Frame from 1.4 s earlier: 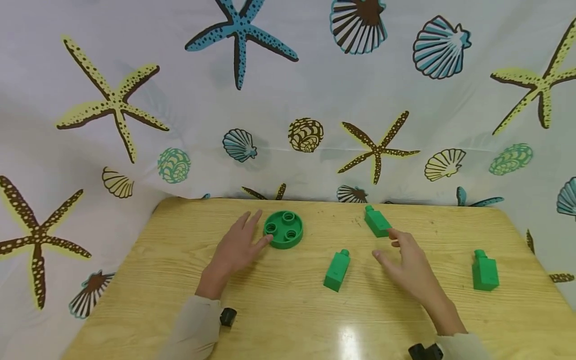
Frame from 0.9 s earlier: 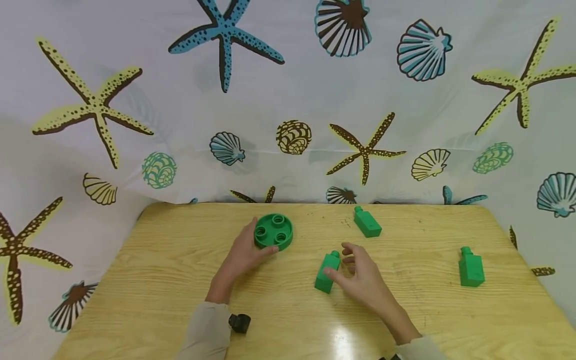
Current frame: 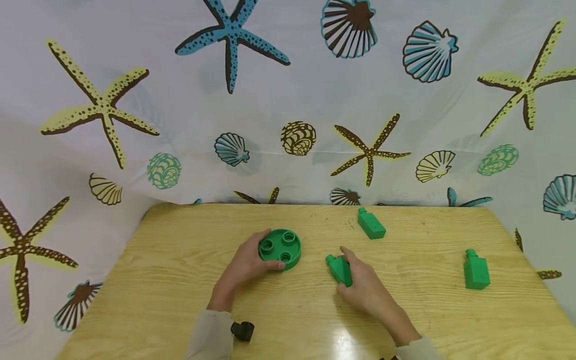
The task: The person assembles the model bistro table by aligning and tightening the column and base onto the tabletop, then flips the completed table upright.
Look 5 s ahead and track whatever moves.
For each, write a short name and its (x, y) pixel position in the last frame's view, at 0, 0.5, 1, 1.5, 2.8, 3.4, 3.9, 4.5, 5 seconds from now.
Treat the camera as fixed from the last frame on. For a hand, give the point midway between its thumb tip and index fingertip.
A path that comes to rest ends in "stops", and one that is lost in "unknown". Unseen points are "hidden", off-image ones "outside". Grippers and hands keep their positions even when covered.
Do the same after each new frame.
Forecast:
round green stool seat with three sockets: (280, 249) (281, 252) (295, 265) (309, 274) stops
green block leg with threaded tip: (339, 269) (350, 264) (359, 255) (354, 255) (335, 262) stops
left hand: (263, 239) (265, 242) (276, 254) (288, 262) stops
right hand: (321, 257) (332, 253) (340, 244) (336, 241) (317, 250) stops

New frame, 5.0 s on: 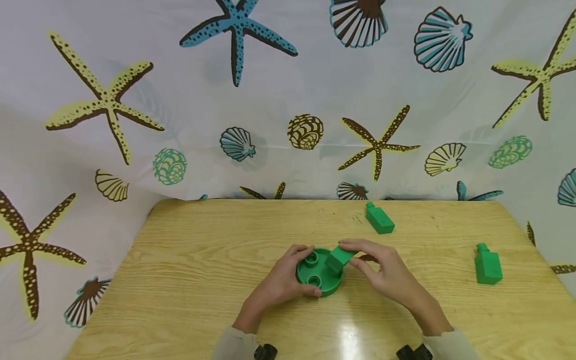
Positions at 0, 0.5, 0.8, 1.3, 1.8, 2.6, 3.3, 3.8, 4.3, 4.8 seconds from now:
right hand: (324, 247) (322, 248) (318, 250) (318, 250) (315, 248) (321, 249) (319, 256) (314, 256) (316, 255) (317, 250)

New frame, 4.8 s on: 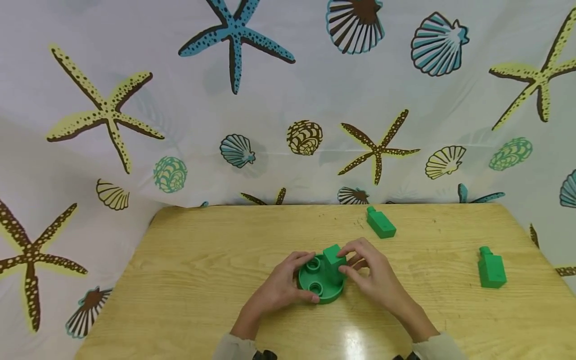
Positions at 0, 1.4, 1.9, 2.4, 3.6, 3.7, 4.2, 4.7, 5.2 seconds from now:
round green stool seat with three sockets: (321, 279) (321, 279) (321, 278) (321, 278) (317, 270) (319, 267) (333, 263) (332, 260) (327, 260)
green block leg with threaded tip: (334, 260) (342, 266) (343, 267) (343, 267) (344, 266) (344, 268) (326, 273) (322, 266) (310, 256)
green block leg with threaded tip: (381, 223) (381, 223) (381, 223) (381, 223) (380, 221) (380, 221) (387, 228) (391, 233) (381, 237)
left hand: (301, 264) (302, 265) (301, 265) (303, 262) (330, 253) (330, 255) (316, 260) (314, 257) (299, 248)
right hand: (318, 255) (324, 257) (324, 259) (331, 248) (358, 221) (360, 221) (366, 219) (372, 222) (360, 232)

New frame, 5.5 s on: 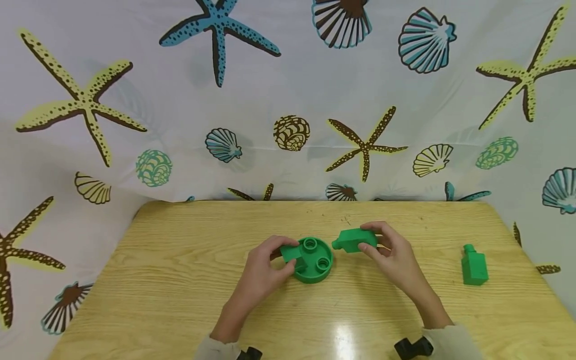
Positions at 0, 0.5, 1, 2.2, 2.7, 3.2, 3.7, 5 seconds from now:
green block leg with threaded tip: (356, 240) (343, 247) (336, 252) (330, 258) (326, 259) (325, 258) (320, 254) (331, 258)
right hand: (339, 231) (327, 236) (317, 241) (312, 248) (311, 251) (305, 253) (304, 248) (310, 251)

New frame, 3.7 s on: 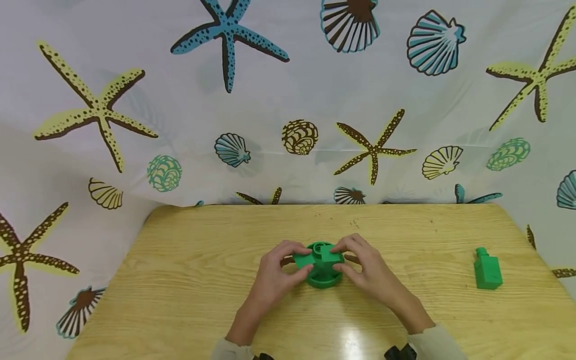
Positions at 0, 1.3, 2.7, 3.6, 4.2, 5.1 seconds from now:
green block leg with threaded tip: (305, 262) (305, 262) (308, 264) (301, 256) (298, 241) (307, 230)
green block leg with threaded tip: (330, 257) (342, 261) (340, 262) (342, 261) (320, 266) (299, 258)
green block leg with threaded tip: (488, 270) (488, 270) (488, 270) (488, 270) (482, 266) (439, 246)
left hand: (296, 251) (295, 252) (306, 251) (328, 251) (310, 257) (286, 251)
right hand: (313, 252) (319, 255) (362, 246) (448, 256) (454, 260) (416, 240)

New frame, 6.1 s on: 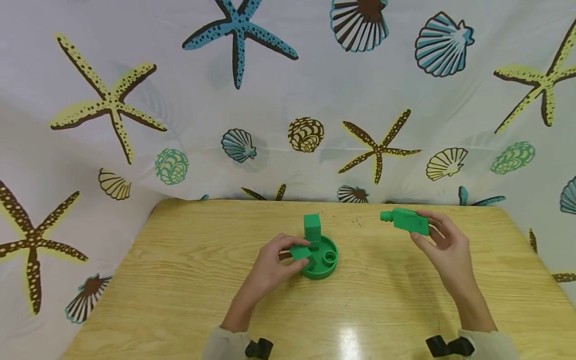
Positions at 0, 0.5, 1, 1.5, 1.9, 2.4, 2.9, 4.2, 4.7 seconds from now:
green block leg with threaded tip: (407, 221) (383, 231) (361, 242) (348, 248) (342, 249) (339, 254) (332, 252) (332, 245) (337, 247)
right hand: (386, 219) (364, 226) (345, 234) (330, 239) (324, 239) (322, 242) stops

